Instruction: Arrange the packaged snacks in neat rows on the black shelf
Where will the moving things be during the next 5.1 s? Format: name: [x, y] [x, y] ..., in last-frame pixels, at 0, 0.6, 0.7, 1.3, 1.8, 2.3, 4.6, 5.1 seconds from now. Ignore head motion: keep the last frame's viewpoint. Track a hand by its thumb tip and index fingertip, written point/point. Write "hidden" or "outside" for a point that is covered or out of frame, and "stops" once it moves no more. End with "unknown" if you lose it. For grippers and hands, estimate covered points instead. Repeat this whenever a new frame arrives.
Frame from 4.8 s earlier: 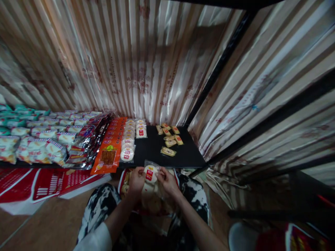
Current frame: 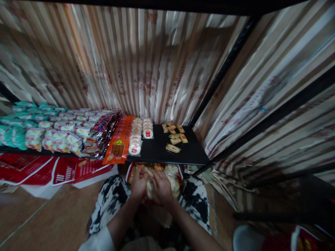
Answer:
white round cracker packet with red label: [150, 177] [153, 169] [152, 165] [152, 143] [149, 139] stops
white round cracker packet with red label: hidden hidden hidden hidden hidden hidden [150, 184] [153, 173]
left hand: [146, 173]/[144, 166] [148, 171]/[148, 168] [147, 168]/[148, 166] [153, 152]/[150, 144] [152, 147]/[150, 141] [151, 146]/[149, 141] unknown
right hand: [152, 178]/[149, 170] [157, 165]/[157, 165] [157, 163]/[158, 163] [156, 142]/[156, 140] [154, 138]/[153, 136] [153, 137]/[153, 135] [152, 191]/[148, 179] [156, 171]/[154, 167]

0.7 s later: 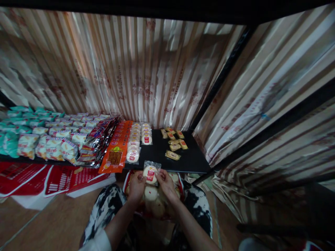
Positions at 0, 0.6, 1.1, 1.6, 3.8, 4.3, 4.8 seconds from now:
white round cracker packet with red label: [151, 174] [151, 150] [148, 146] stops
white round cracker packet with red label: hidden hidden hidden hidden [148, 194] [151, 184] [151, 172]
left hand: [145, 178]/[146, 175] [151, 160]/[149, 151] [151, 155]/[149, 148] [149, 154]/[148, 147] unknown
right hand: [156, 173]/[157, 172] [154, 149]/[154, 147] [152, 145]/[152, 142] [152, 144]/[152, 141] [150, 203]/[146, 190] [154, 181]/[153, 177] [155, 171]/[156, 167]

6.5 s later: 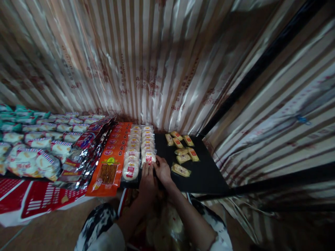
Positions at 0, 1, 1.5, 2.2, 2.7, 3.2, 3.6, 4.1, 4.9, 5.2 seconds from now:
white round cracker packet with red label: hidden hidden hidden hidden [150, 213] [152, 212] [156, 206] [155, 198] [149, 171] [148, 168]
left hand: [153, 178]/[151, 165] [151, 198]/[155, 196] [136, 194]/[138, 188] [142, 204]/[142, 190] [140, 221]/[146, 207] [143, 216]/[146, 205] [148, 206]/[147, 201] [149, 210]/[149, 208] [150, 193]/[154, 181] [147, 190]/[151, 177]
right hand: [154, 162]/[153, 157] [157, 189]/[154, 184] [146, 197]/[146, 191] [148, 202]/[140, 192] [159, 220]/[150, 206] [159, 217]/[155, 206] [161, 207]/[162, 207] [160, 203]/[157, 204] [152, 168]/[153, 170] [152, 166]/[152, 165]

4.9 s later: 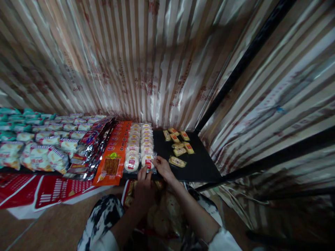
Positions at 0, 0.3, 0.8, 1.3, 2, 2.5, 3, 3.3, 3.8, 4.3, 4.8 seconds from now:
white round cracker packet with red label: hidden hidden hidden hidden [169, 206] [162, 202] [154, 196] [155, 190] [149, 169] [148, 164] [147, 158]
left hand: [150, 181]/[153, 171] [148, 179]/[151, 168] [148, 179]/[149, 168] [159, 197]/[164, 194] [161, 214]/[167, 208] [153, 209]/[157, 196] [148, 198]/[148, 198] [148, 194]/[147, 192] [144, 184]/[147, 172] [147, 183]/[149, 172] [148, 174]/[149, 165]
right hand: [152, 160]/[152, 162] [151, 158]/[151, 158] [151, 161]/[152, 154] [177, 189]/[173, 185] [176, 198]/[173, 197] [167, 199]/[164, 200] [160, 194]/[160, 187] [157, 193]/[158, 189] [151, 170]/[152, 170] [151, 169]/[154, 160] [151, 164]/[154, 155]

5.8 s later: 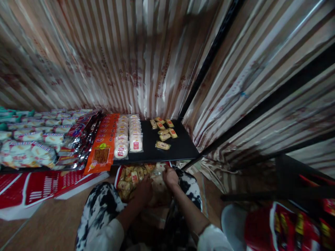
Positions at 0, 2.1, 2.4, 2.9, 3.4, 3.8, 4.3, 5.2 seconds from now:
white round cracker packet with red label: hidden [142, 178] [137, 180] [137, 172] [134, 172] [137, 165] [139, 150] [137, 149]
right hand: [165, 171]/[164, 166] [147, 173]/[146, 166] [138, 174]/[136, 169] [140, 174]/[142, 175] [136, 175]/[141, 173] [140, 163]/[141, 161] [143, 150]/[143, 149] [148, 153]/[148, 150]

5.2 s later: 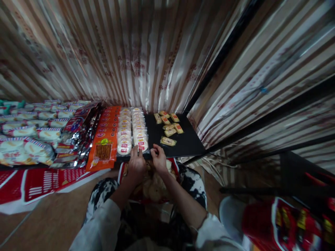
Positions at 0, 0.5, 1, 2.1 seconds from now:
white round cracker packet with red label: hidden hidden [162, 180] [144, 183]
left hand: [141, 158]/[142, 149] [155, 188]/[158, 181] [160, 193]/[161, 185] [141, 185]/[144, 179]
right hand: [153, 150]/[153, 146] [166, 192]/[164, 178] [164, 187]/[162, 181] [152, 179]/[152, 170]

